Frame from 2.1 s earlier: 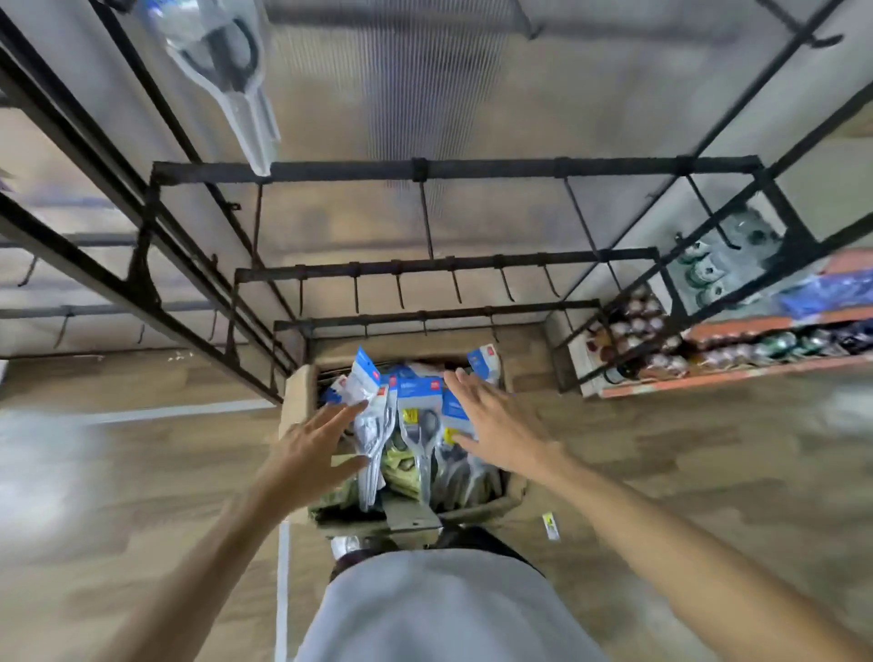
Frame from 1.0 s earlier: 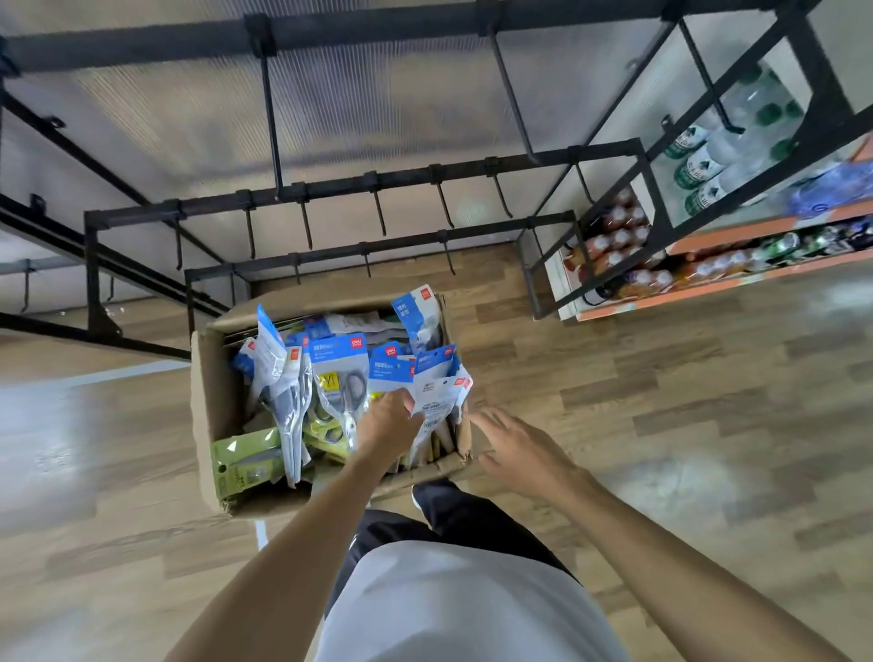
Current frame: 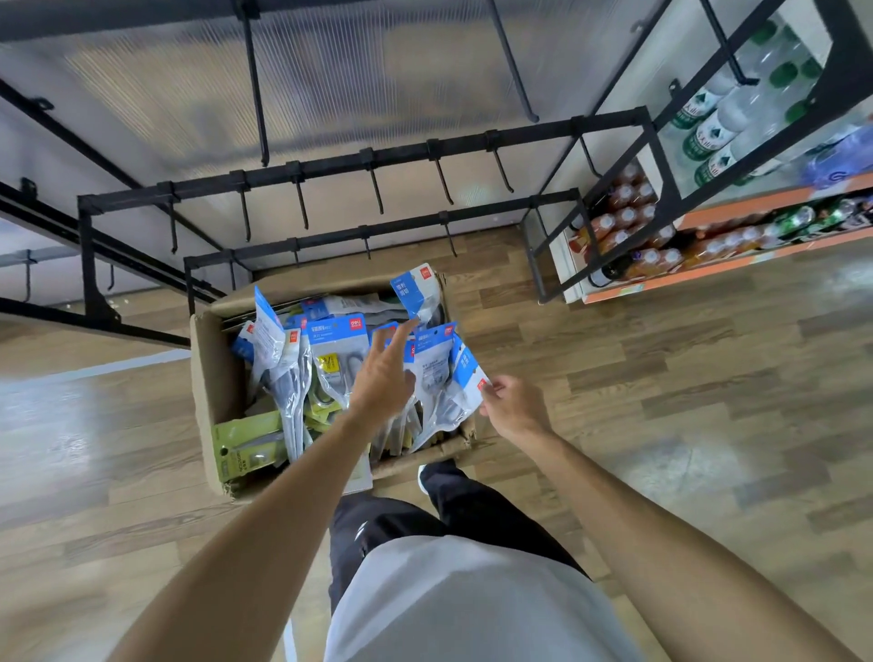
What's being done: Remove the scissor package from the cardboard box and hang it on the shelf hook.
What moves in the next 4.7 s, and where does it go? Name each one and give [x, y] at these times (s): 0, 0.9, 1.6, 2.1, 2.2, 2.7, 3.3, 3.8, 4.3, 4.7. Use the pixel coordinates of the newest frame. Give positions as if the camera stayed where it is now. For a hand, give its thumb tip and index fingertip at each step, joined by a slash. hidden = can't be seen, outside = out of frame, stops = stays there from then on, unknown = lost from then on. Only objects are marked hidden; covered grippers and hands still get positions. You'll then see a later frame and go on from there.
grey scissors pack, blue-white header: [457, 392] [460, 350] [243, 321] hidden hidden hidden hidden hidden hidden hidden
grey scissors pack, yellow sticker: [400, 369] [386, 342] [201, 301] outside outside outside outside outside outside outside
left hand: [403, 375]/[415, 321] [384, 321]/[382, 319] [144, 303]/[147, 302] outside outside unknown
right hand: [483, 383]/[482, 392] [483, 336]/[479, 344] [335, 265]/[337, 275] outside unknown

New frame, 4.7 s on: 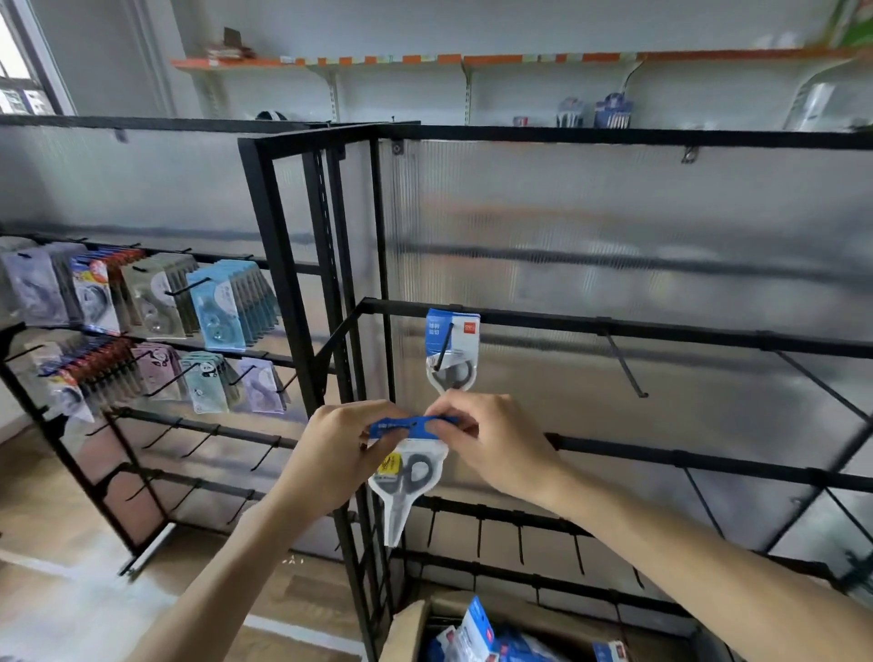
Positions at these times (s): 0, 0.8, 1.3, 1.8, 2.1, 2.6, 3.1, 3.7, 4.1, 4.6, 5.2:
grey scissors pack, yellow sticker: [406, 471] [434, 424] [445, 397] [448, 368] [451, 358] stops
left hand: [402, 433]/[414, 418] [416, 435]/[430, 373] [434, 433]/[448, 374] [424, 457]/[436, 400] [414, 523]/[424, 466] outside/[518, 645] outside outside outside outside outside
right hand: [431, 426]/[425, 419] [448, 364]/[444, 366] [457, 350]/[456, 356] [469, 335]/[482, 326] [495, 483]/[502, 433] outside outside outside outside outside outside

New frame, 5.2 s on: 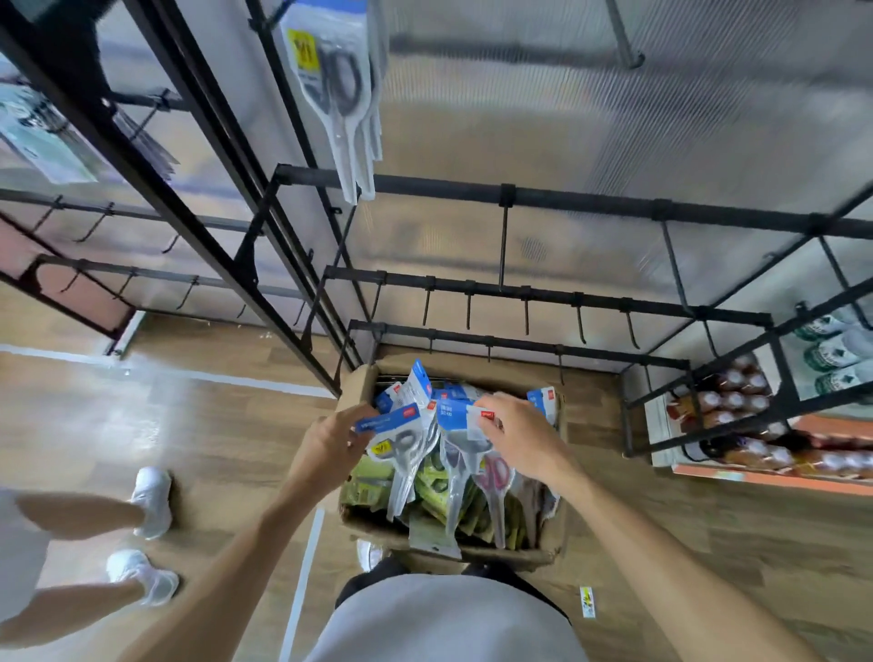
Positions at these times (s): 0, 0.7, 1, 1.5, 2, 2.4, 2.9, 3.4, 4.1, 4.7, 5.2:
grey scissors pack, yellow sticker: [397, 446] [294, 323] [218, 217] [166, 147] [199, 136] [208, 150] [251, 130] [312, 145] [343, 85] [330, 95] [330, 95]
grey scissors pack, blue-white header: [461, 441] [341, 297] [156, 103] [83, 62] outside outside outside outside hidden hidden hidden
left hand: [368, 432]/[376, 420] [261, 302]/[266, 281] [164, 187]/[161, 152] [86, 77]/[79, 28] [120, 56]/[116, 3] [119, 64]/[123, 15] [150, 20]/outside [171, 62]/outside [195, 90]/[209, 21] [300, 209]/[308, 122] [396, 431]/[422, 385]
right hand: [484, 414]/[484, 427] [396, 268]/[393, 261] [306, 85]/[313, 84] [284, 25]/[291, 45] outside [334, 31]/outside [235, 10]/[239, 16] [283, 8]/[296, 25] outside [403, 172]/[431, 114] [496, 451]/[522, 401]

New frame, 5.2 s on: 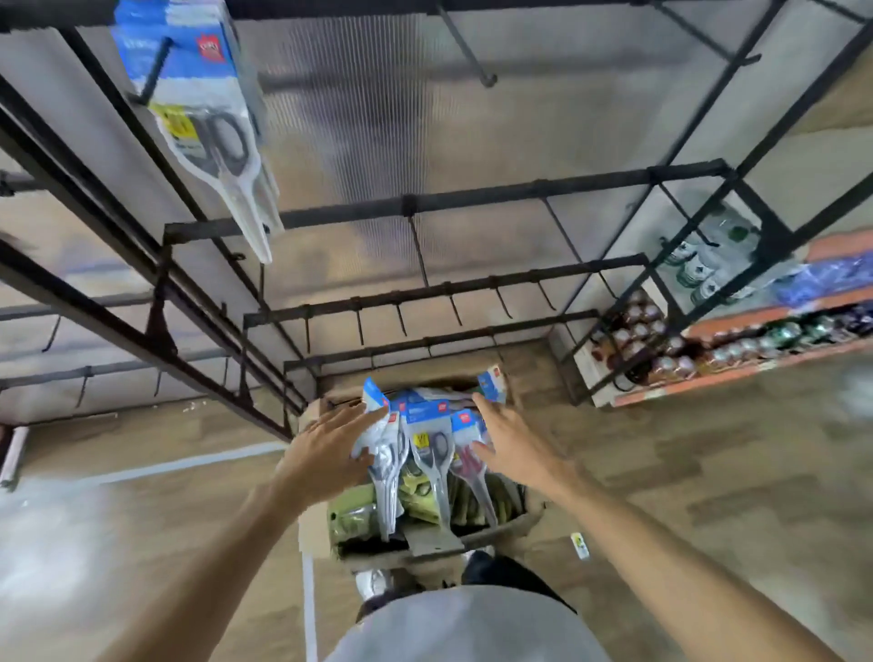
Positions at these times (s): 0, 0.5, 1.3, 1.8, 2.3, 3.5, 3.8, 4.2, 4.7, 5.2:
grey scissors pack, yellow sticker: [432, 445] [432, 445] [440, 450] [431, 473] [430, 492] [177, 344] [144, 319] [147, 289] [162, 252] [182, 236]
pink scissors pack, yellow sticker: [469, 457] [469, 457] [469, 457] [468, 453] [470, 467] [74, 173] outside outside hidden hidden
left hand: [373, 452]/[385, 402] [416, 461]/[418, 416] [426, 428]/[426, 419] [405, 461]/[407, 457] [406, 483]/[405, 470] [96, 298]/[107, 286] [32, 281]/[43, 263] [25, 221]/[31, 216] [29, 168]/[35, 157] [65, 149]/[72, 141]
right hand: [469, 438]/[478, 387] [492, 479]/[496, 436] [510, 492]/[507, 460] [465, 444]/[459, 414] [475, 453]/[464, 443] [212, 126]/[214, 130] [157, 92]/[172, 107] [187, 79]/[202, 105] [227, 133]/[260, 147] [143, 139]/[136, 134]

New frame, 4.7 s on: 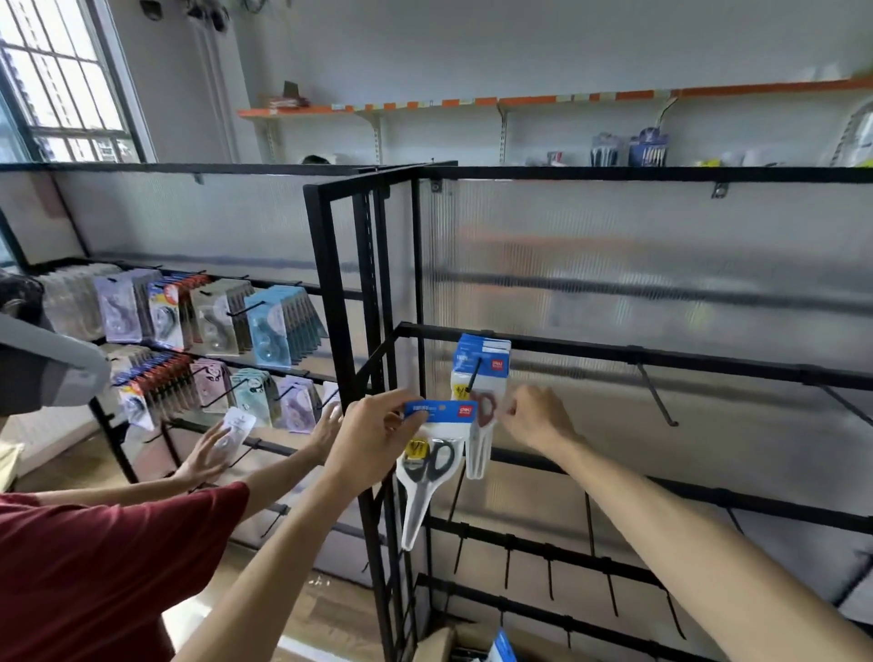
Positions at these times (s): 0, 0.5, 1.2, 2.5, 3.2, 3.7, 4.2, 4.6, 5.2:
grey scissors pack, yellow sticker: [431, 457] [443, 452] [471, 402] [451, 449] stops
left hand: [424, 413]/[425, 407] [438, 407]/[442, 404] [459, 421]/[467, 373] outside outside outside outside outside outside
right hand: [492, 403]/[506, 414] [473, 412]/[468, 407] [490, 360]/[494, 374] outside outside outside outside outside outside

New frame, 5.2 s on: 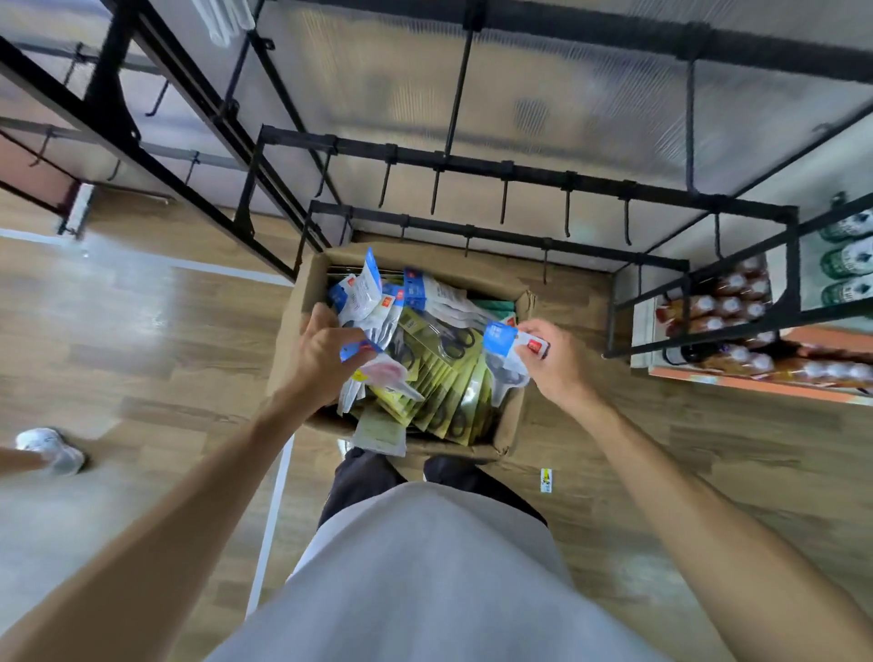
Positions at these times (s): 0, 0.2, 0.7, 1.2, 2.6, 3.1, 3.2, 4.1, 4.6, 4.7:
pink scissors pack, yellow sticker: [379, 369] [375, 340] [302, 291] [36, 21] outside outside outside outside stops
grey scissors pack, blue-white header: [507, 358] [499, 342] [398, 290] outside hidden hidden hidden hidden hidden hidden
left hand: [366, 356]/[363, 346] [360, 324]/[362, 319] [268, 279]/[265, 263] outside outside unknown
right hand: [524, 351]/[514, 329] [516, 326]/[512, 312] [430, 265]/[430, 256] outside outside outside outside outside [384, 265]/[432, 197] [419, 292]/[466, 236]

